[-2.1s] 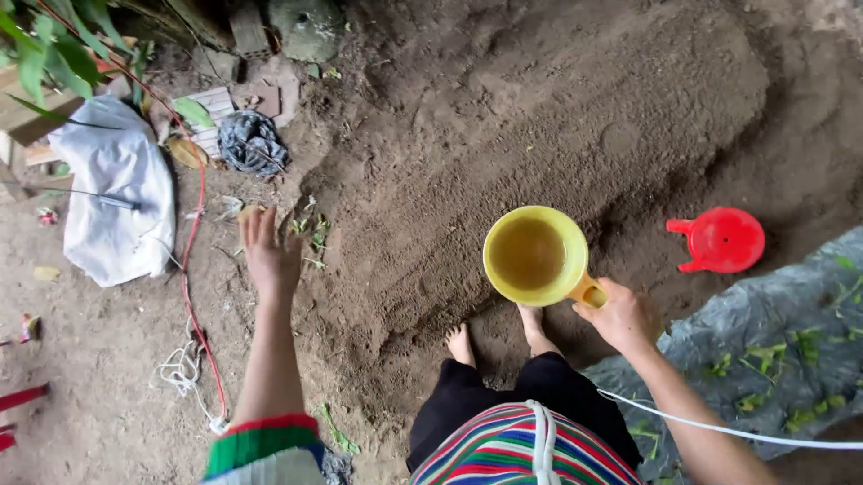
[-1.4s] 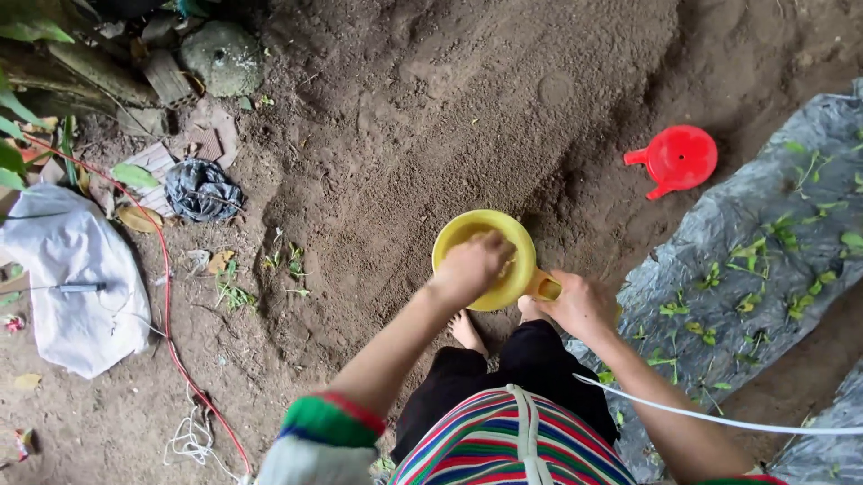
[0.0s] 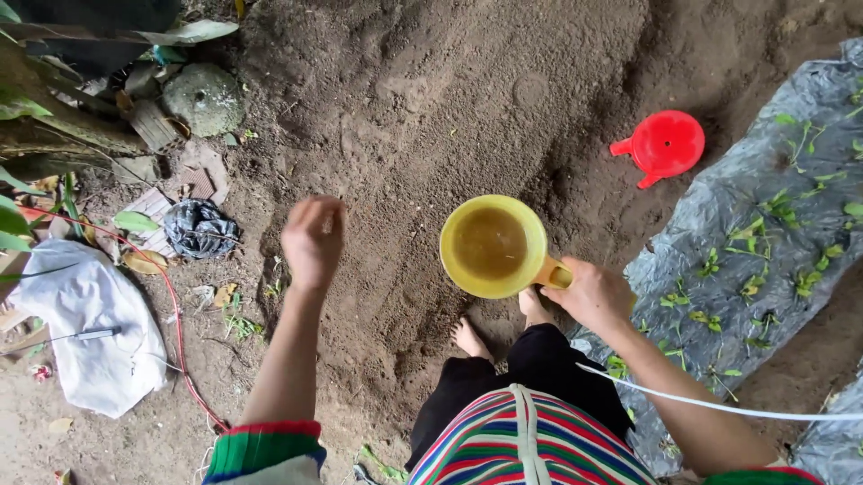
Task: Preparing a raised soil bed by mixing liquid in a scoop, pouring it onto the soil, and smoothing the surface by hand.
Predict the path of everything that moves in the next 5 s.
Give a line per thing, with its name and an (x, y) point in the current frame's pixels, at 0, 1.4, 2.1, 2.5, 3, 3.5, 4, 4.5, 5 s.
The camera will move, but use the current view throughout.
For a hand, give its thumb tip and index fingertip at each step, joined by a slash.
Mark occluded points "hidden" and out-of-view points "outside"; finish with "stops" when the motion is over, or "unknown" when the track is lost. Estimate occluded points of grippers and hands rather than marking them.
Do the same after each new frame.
yellow plastic scoop with handle: (498, 249) (481, 262) (413, 287) (371, 301) (359, 313) (323, 335) (331, 327) (316, 346) (305, 367)
left hand: (335, 207)/(341, 201) (310, 269)/(285, 220) (452, 300)/(469, 296) (402, 315)/(412, 307) (378, 343)/(385, 344) (362, 367)/(361, 369) (365, 366)/(366, 367) (350, 381)/(351, 384) (343, 399)/(345, 404)
right hand: (544, 288)/(564, 286) (528, 298)/(541, 289) (472, 326)/(472, 308) (431, 362)/(417, 337) (353, 314)/(356, 316) (320, 256)/(310, 260) (320, 330)/(314, 331) (296, 240)/(268, 239) (279, 348)/(262, 357)

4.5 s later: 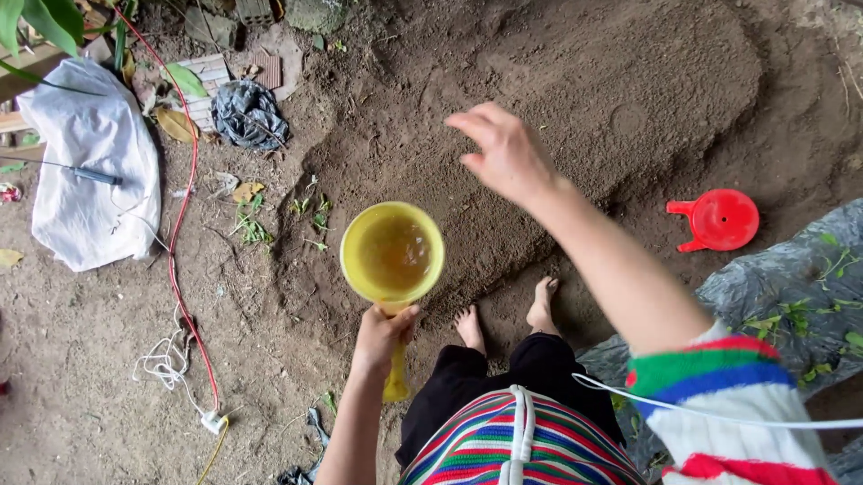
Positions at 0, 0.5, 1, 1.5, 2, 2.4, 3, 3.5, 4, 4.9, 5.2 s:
yellow plastic scoop with handle: (392, 263) (372, 280) (356, 310) (306, 387) (382, 313) (366, 331) (391, 308) (436, 269) (452, 257) (451, 248) (465, 223)
left hand: (417, 309)/(412, 313) (401, 324)/(397, 330) (392, 356)/(388, 359) (355, 409)/(352, 413) (420, 363)/(405, 377) (406, 373)/(396, 375) (425, 362)/(414, 352) (443, 259)/(448, 250) (482, 244)/(491, 232) (464, 311)/(456, 307) (498, 278)/(485, 279)
right hand: (463, 142)/(445, 126) (387, 243)/(366, 245) (314, 341)/(318, 339) (380, 232)/(367, 231) (395, 308)/(397, 309) (393, 149)/(375, 144) (410, 291)/(401, 252) (471, 252)/(465, 224) (498, 243)/(493, 212) (494, 231)/(490, 199) (460, 221)/(455, 220)

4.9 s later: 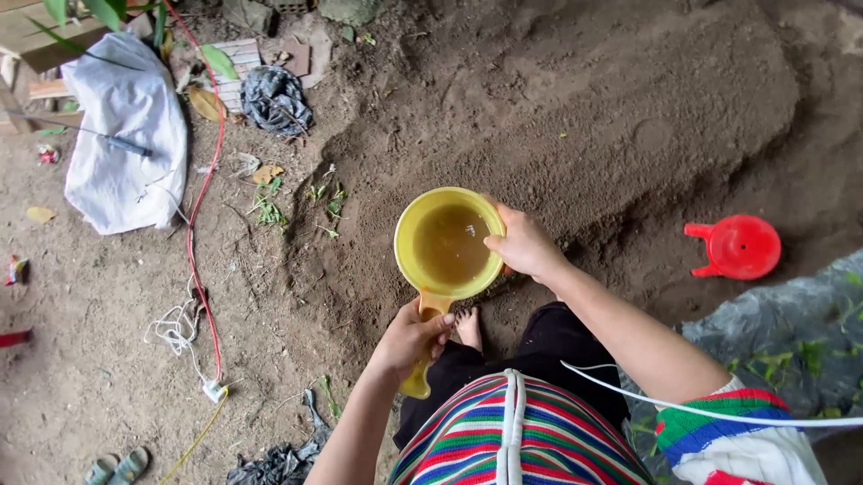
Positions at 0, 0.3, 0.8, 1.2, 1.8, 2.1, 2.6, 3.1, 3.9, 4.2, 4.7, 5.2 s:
yellow plastic scoop with handle: (448, 252) (464, 229) (485, 203) (469, 243) (443, 299) (402, 354) (405, 316) (364, 382) (392, 322) (388, 341) (421, 317) (474, 270)
left hand: (455, 316)/(448, 311) (491, 286)/(479, 286) (539, 248)/(526, 256) (531, 277)/(518, 281) (503, 333)/(494, 337) (460, 373)/(455, 380) (465, 351)/(456, 352) (422, 400)/(417, 403) (443, 365)/(433, 361) (438, 376)/(429, 376) (471, 356)/(459, 354) (538, 301)/(525, 304)
right hand: (491, 239)/(491, 207) (461, 226)/(456, 225) (516, 86)/(507, 94) (501, 138)/(481, 139) (434, 211)/(433, 212) (461, 138)/(453, 128) (405, 319)/(399, 323) (297, 301)/(290, 297) (393, 325)/(395, 326) (368, 233)/(352, 223) (410, 308)/(402, 311) (492, 156)/(476, 152)

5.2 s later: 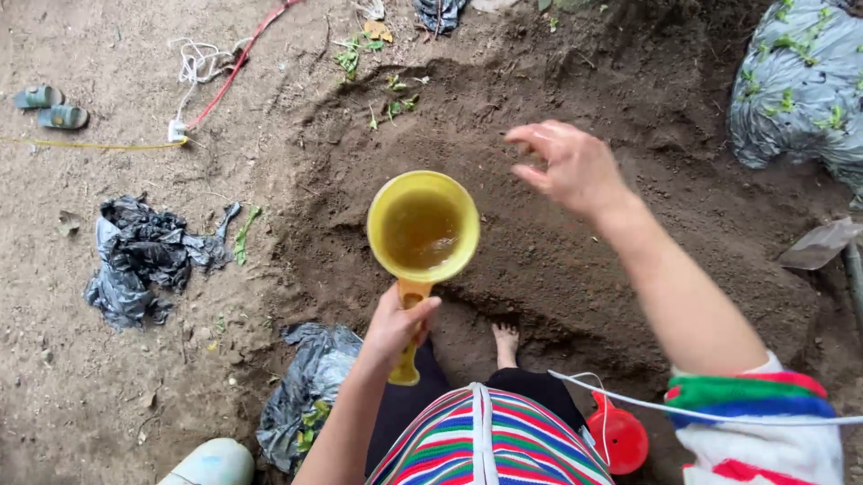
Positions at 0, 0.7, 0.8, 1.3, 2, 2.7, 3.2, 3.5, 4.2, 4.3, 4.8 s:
yellow plastic scoop with handle: (422, 236) (547, 276) (545, 278) (489, 287) (468, 288) (506, 294) (422, 307) (427, 303) (537, 310) (553, 308) (734, 335)
left hand: (439, 302)/(428, 296) (569, 351)/(551, 337) (571, 355)/(551, 341) (520, 354)/(503, 345) (507, 349)/(491, 344) (527, 362)/(516, 355) (451, 363)/(443, 361) (449, 363)/(440, 359) (550, 372)/(537, 366) (568, 377)/(555, 366) (743, 414)/(721, 396)
right hand: (519, 171)/(512, 155) (519, 277)/(520, 276) (531, 279)/(526, 264) (657, 212)/(653, 192) (517, 262)/(505, 252) (497, 293)/(499, 296) (512, 240)/(501, 228) (480, 276)/(468, 265) (689, 274)/(688, 256) (735, 269)/(733, 248) (704, 329)/(699, 330)

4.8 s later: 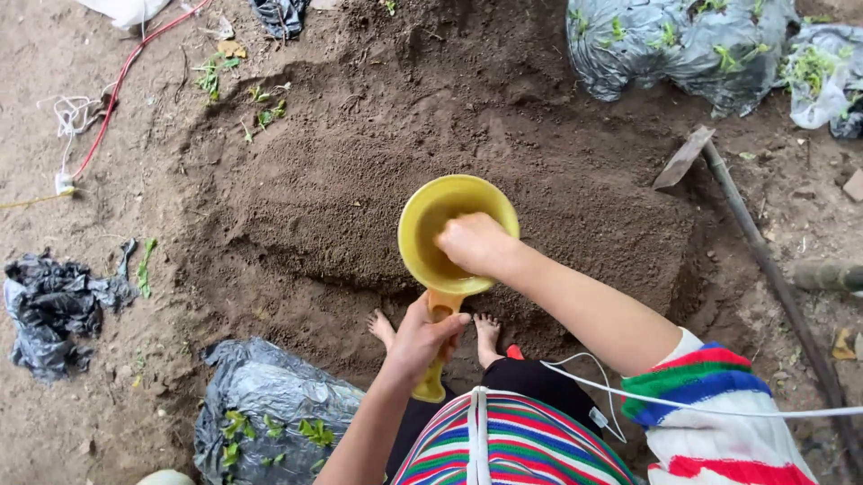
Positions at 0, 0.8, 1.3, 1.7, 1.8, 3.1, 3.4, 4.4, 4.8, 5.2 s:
yellow plastic scoop with handle: (456, 244) (421, 260) (441, 265) (388, 289) (398, 287) (487, 275) (504, 277) (686, 279) (699, 285) (695, 286)
left hand: (468, 316)/(458, 304) (451, 314)/(445, 313) (471, 315)/(464, 314) (425, 335)/(421, 338) (432, 337)/(430, 338) (482, 341)/(483, 335) (498, 345)/(494, 336) (692, 350)/(673, 343) (709, 354)/(695, 354) (708, 356)/(689, 349)
right hand: (445, 246)/(447, 249) (456, 243)/(449, 237) (427, 222)/(423, 216) (463, 206)/(454, 199) (435, 238)/(423, 229) (480, 274)/(477, 271) (518, 258)/(514, 251) (659, 278)/(657, 281) outside/(862, 175) (778, 262)/(759, 245)

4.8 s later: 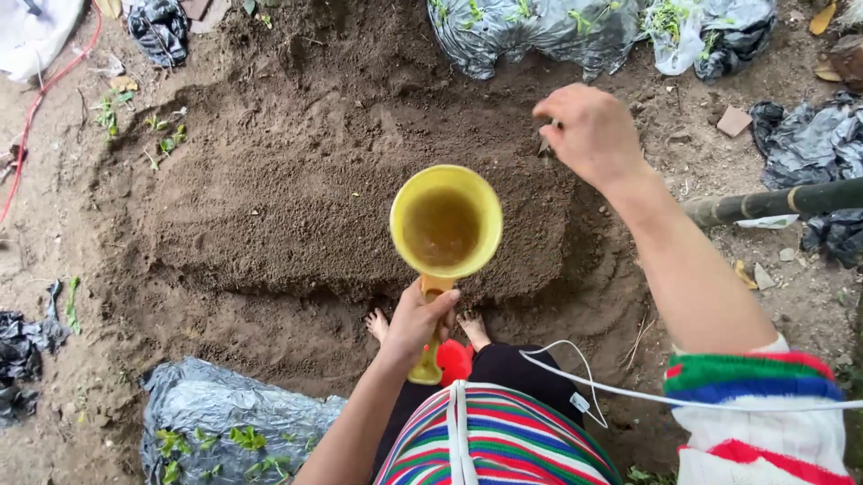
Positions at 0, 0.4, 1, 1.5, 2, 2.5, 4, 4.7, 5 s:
yellow plastic scoop with handle: (444, 230) (449, 232) (484, 230) (494, 237) (469, 240) (471, 241) (389, 263) (400, 244) (367, 272)
left hand: (458, 291)/(449, 293) (464, 293)/(455, 291) (495, 294)/(484, 290) (500, 298)/(490, 296) (482, 300)/(473, 297) (484, 301)/(475, 298) (416, 316)/(408, 318) (424, 302)/(418, 300) (398, 321)/(394, 321)
right hand: (543, 125)/(536, 108) (491, 197)/(477, 185) (573, 136)/(570, 117) (486, 240)/(479, 229) (562, 132)/(564, 104) (467, 245)/(462, 234) (419, 152)/(402, 127) (401, 253)/(400, 254) (355, 188)/(340, 183)

